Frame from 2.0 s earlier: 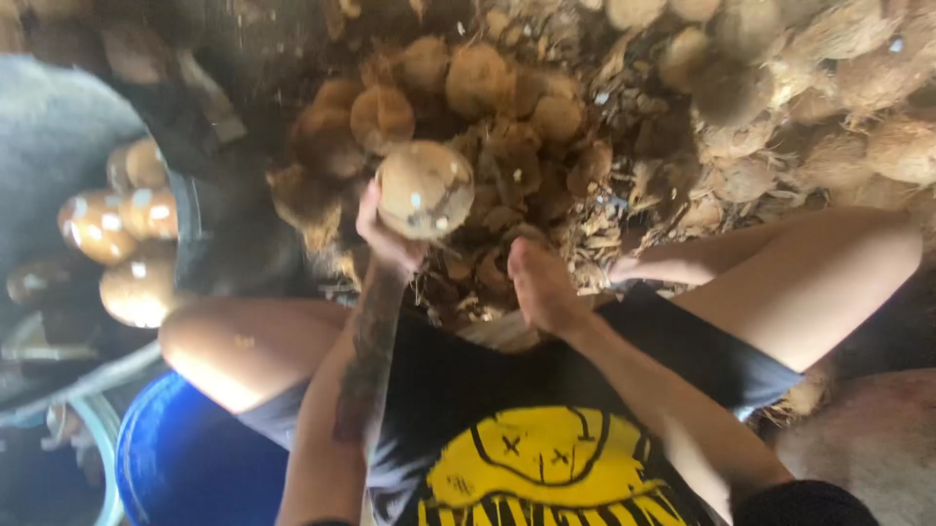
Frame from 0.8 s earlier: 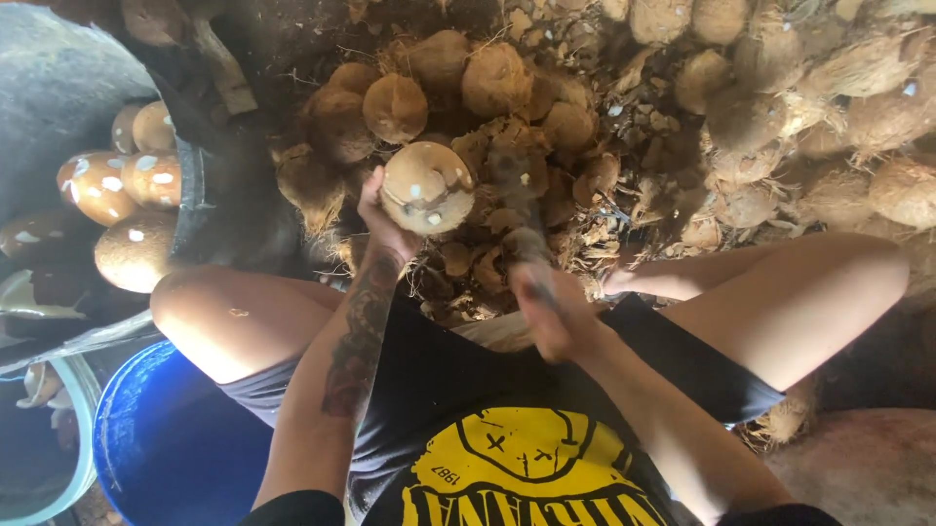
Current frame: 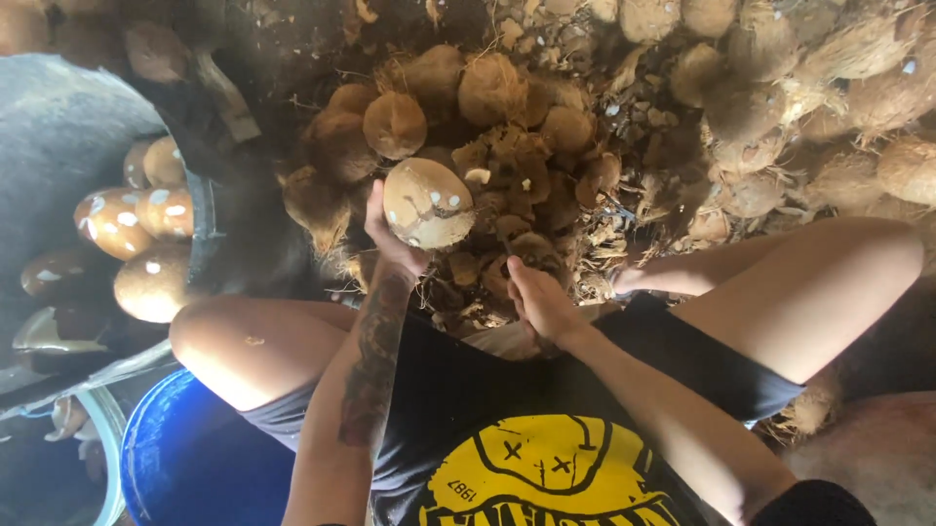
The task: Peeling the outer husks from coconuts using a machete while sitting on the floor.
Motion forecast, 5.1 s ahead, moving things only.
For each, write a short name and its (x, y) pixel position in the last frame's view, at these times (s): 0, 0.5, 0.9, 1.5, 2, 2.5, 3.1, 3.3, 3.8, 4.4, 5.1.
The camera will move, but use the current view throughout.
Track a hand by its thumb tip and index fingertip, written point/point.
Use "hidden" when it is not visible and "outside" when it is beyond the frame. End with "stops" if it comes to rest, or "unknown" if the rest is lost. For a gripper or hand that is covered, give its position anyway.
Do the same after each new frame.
smooth tan coconut with white chips: (429, 203) (441, 203) (438, 207) (447, 204) (446, 199) (437, 192) (439, 191) (439, 189) (434, 195) (453, 213) (459, 217)
curved machete with black handle: (515, 260) (595, 276) (527, 264) (499, 255) (513, 240) (641, 306) (673, 313) (536, 223) (500, 224) (491, 242) (515, 238)
left hand: (370, 184)/(409, 168) (389, 177)/(428, 166) (380, 179)/(425, 166) (439, 195)/(426, 171) (419, 192)/(426, 160) (402, 182)/(425, 162) (402, 178)/(428, 159) (390, 183)/(425, 160) (404, 177)/(430, 162) (432, 181)/(452, 185) (434, 188)/(451, 183)
right hand: (512, 258)/(519, 310) (595, 373)/(551, 349) (527, 268)/(528, 318) (513, 266)/(508, 296) (546, 234)/(507, 289) (548, 419)/(552, 342) (615, 417)/(569, 337) (538, 247)/(535, 271) (494, 254)/(502, 274) (498, 283)/(510, 273) (529, 259)/(524, 295)

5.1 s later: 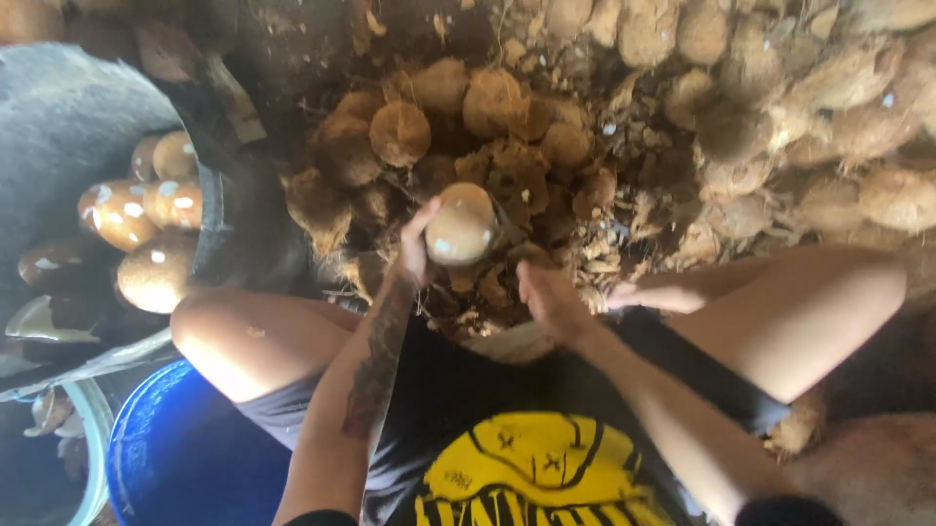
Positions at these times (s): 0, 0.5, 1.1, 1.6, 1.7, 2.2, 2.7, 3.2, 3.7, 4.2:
smooth tan coconut with white chips: (461, 224) (460, 219) (444, 221) (449, 222) (452, 226) (449, 233) (444, 221) (447, 208) (453, 204) (455, 211)
curved machete with black handle: (515, 245) (557, 204) (524, 261) (499, 247) (518, 264) (521, 259) (502, 248) (725, 271) (567, 215) (551, 210)
left hand: (439, 193)/(453, 190) (411, 198)/(447, 185) (401, 192)/(432, 179) (425, 193)/(446, 191) (419, 194)/(447, 186) (420, 191)/(456, 196) (417, 190)/(444, 187) (436, 197)/(432, 178) (450, 215)/(439, 160) (415, 200)/(444, 157)
right hand: (528, 266)/(522, 301) (594, 209)/(540, 257) (528, 266)/(530, 314) (491, 267)/(515, 282) (523, 267)/(524, 309) (533, 260)/(536, 285) (518, 292)/(528, 287) (671, 406)/(581, 329) (595, 250)/(548, 289) (566, 238)/(558, 299)

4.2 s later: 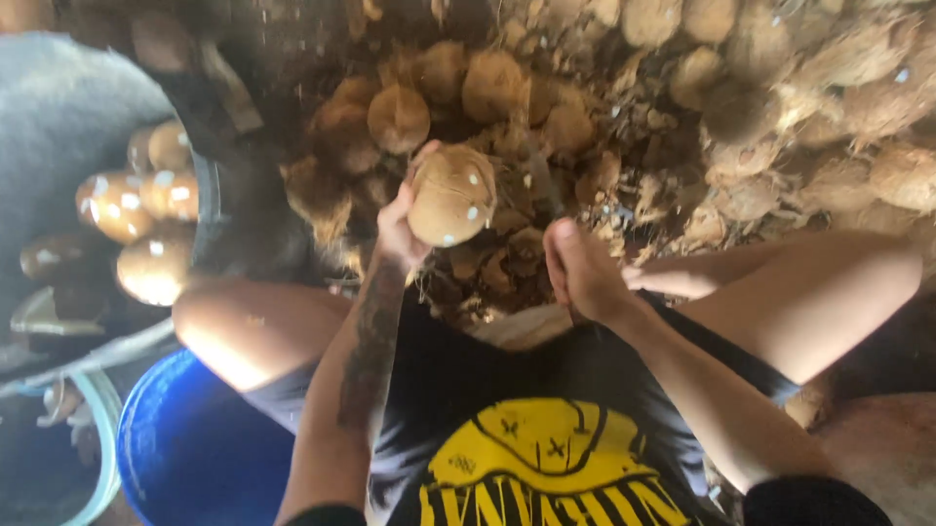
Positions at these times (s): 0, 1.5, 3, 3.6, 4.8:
smooth tan coconut with white chips: (450, 194) (434, 197) (441, 206) (439, 201) (440, 212)
curved machete with black handle: (548, 190) (561, 202) (511, 234) (529, 237) (505, 236)
left hand: (408, 184)/(438, 138) (378, 165)/(445, 167) (389, 184)/(423, 165) (388, 176)/(425, 166) (415, 179)/(442, 174)
right hand: (564, 218)/(558, 281) (599, 196)/(549, 252) (517, 240)/(515, 292) (522, 239)/(524, 287) (508, 255)/(512, 275)

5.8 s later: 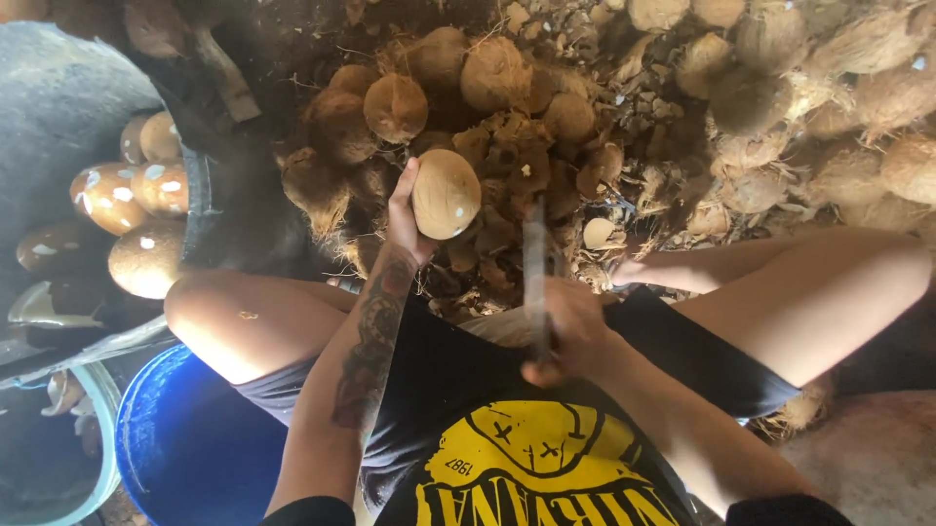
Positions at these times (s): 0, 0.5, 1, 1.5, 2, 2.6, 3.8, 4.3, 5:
smooth tan coconut with white chips: (446, 194) (457, 209) (462, 220) (456, 222) (455, 214) (448, 187) (460, 182) (448, 188) (473, 177)
curved machete with black handle: (535, 278) (534, 252) (548, 259) (536, 272) (524, 266) (496, 280) (541, 195) (541, 117) (491, 128)
left hand: (410, 163)/(438, 157) (439, 176)/(454, 165) (455, 189)/(472, 177) (452, 195)/(473, 181) (432, 183)/(457, 172) (406, 160)/(433, 147) (424, 157)/(446, 144) (422, 166)/(428, 173) (403, 161)/(437, 152)
right hand: (523, 362)/(526, 315) (549, 341)/(537, 288) (562, 357)/(541, 304) (543, 348)/(540, 280) (534, 332)/(533, 278) (496, 335)/(518, 293) (537, 200)/(544, 223) (533, 182)/(560, 137) (485, 133)/(483, 139)

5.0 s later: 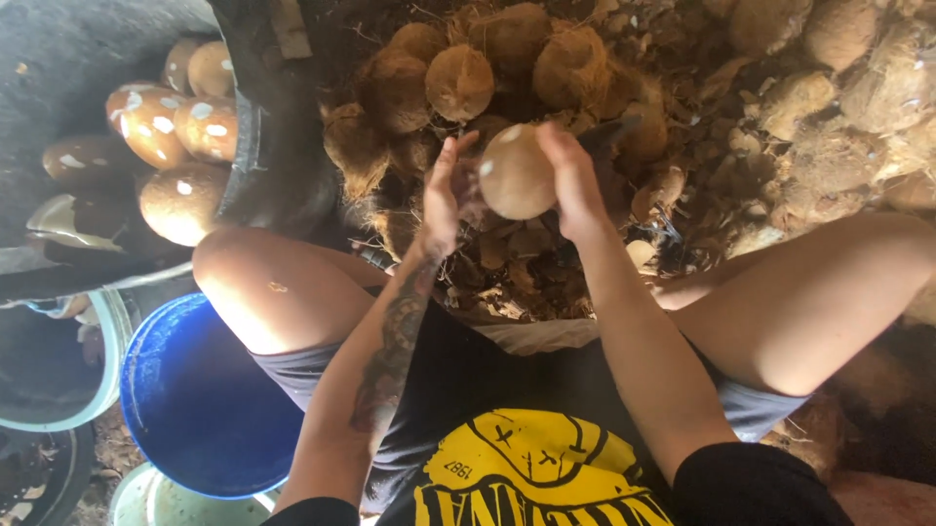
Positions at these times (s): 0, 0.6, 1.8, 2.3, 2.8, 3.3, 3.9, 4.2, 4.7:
smooth tan coconut with white chips: (518, 171) (523, 161) (110, 56) (133, 73) (101, 40) stops
left hand: (450, 138)/(483, 134) (500, 150)/(499, 120) (145, 209)/(127, 216) (117, 204)/(93, 209) (137, 217)/(125, 224) (174, 84)/(161, 86) (441, 191)/(422, 205) (450, 198)/(426, 216) (455, 235)/(434, 162)
right hand: (542, 128)/(533, 130) (592, 111)/(535, 116) (162, 76)/(124, 17) (195, 100)/(139, 49) (217, 84)/(164, 44) (523, 31)/outside (684, 166)/(685, 154) (648, 182)/(647, 167) (631, 197)/(631, 191)

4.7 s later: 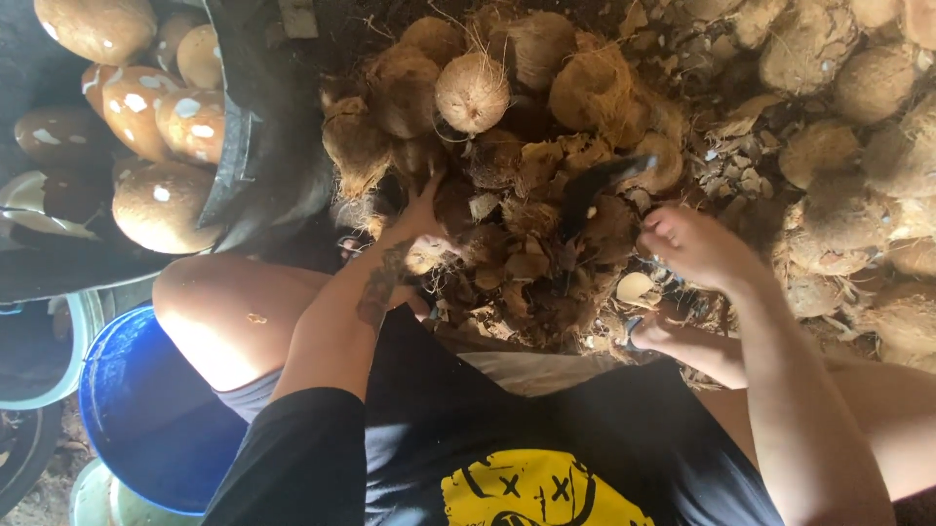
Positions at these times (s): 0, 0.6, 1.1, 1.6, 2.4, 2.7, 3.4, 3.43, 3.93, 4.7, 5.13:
curved machete with black handle: (589, 184) (589, 184) (583, 208) (649, 193) (738, 281) (779, 372) (613, 320) (637, 327) (573, 305) outside (559, 294)
hairy brown coconut with husk: (453, 216) (465, 212) (472, 183) (547, 150) (495, 170) (481, 179) (479, 175) (477, 172) (486, 197) (480, 181) (478, 199)
left hand: (457, 246)/(443, 168) (467, 230)/(461, 179) (457, 162)/(464, 161) (499, 166)/(498, 126) (441, 137)/(474, 130) (415, 127)/(469, 119) (429, 130)/(458, 134) (428, 128)/(459, 131) (446, 142)/(469, 149) (453, 127)/(470, 124) (441, 130)/(435, 184)
right hand: (647, 239)/(646, 230) (562, 247)/(598, 226) (575, 251)/(597, 230) (580, 198)/(593, 196) (618, 299)/(597, 287) (642, 348)/(639, 339) (583, 356)/(596, 394) (596, 371)/(600, 402) (569, 341)/(578, 353) (679, 453)/(659, 456) (566, 334)/(573, 341)

